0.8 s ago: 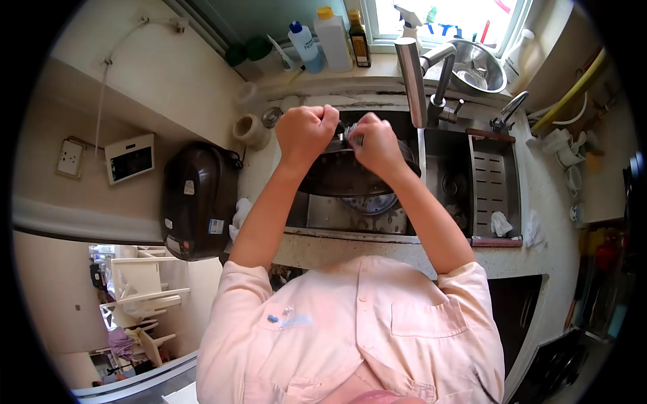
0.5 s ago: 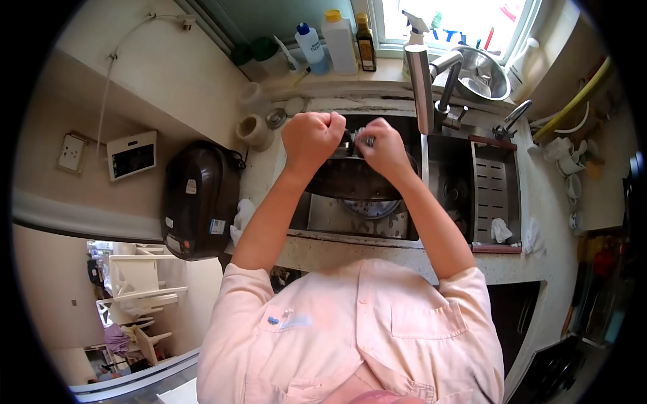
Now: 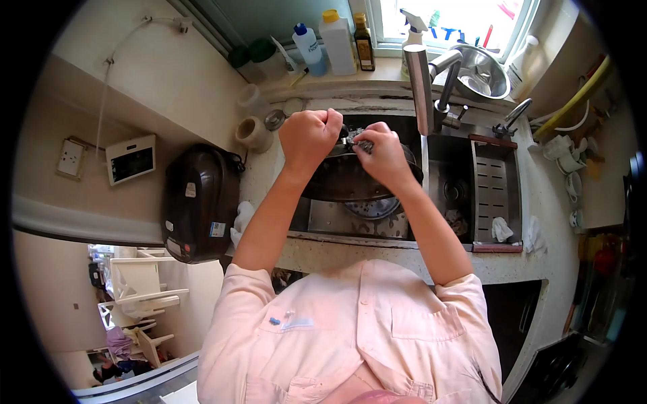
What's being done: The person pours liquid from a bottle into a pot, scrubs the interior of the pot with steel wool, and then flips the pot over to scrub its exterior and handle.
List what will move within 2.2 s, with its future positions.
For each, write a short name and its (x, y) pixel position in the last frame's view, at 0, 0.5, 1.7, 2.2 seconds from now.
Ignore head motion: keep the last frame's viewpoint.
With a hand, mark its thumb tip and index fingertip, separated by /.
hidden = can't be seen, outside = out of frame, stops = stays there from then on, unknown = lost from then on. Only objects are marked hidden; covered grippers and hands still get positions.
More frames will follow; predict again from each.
steel pot with black handle: (356, 174) (353, 171) (361, 157) (356, 156)
steel wool scrubber: (364, 146) (361, 140) (379, 153) (389, 163)
left hand: (335, 112)/(326, 130) (339, 111)/(329, 129) (326, 112)/(316, 125) (316, 109)/(309, 120)
right hand: (359, 142)/(359, 137) (360, 139)/(358, 135) (383, 151)/(386, 151) (385, 164)/(387, 162)

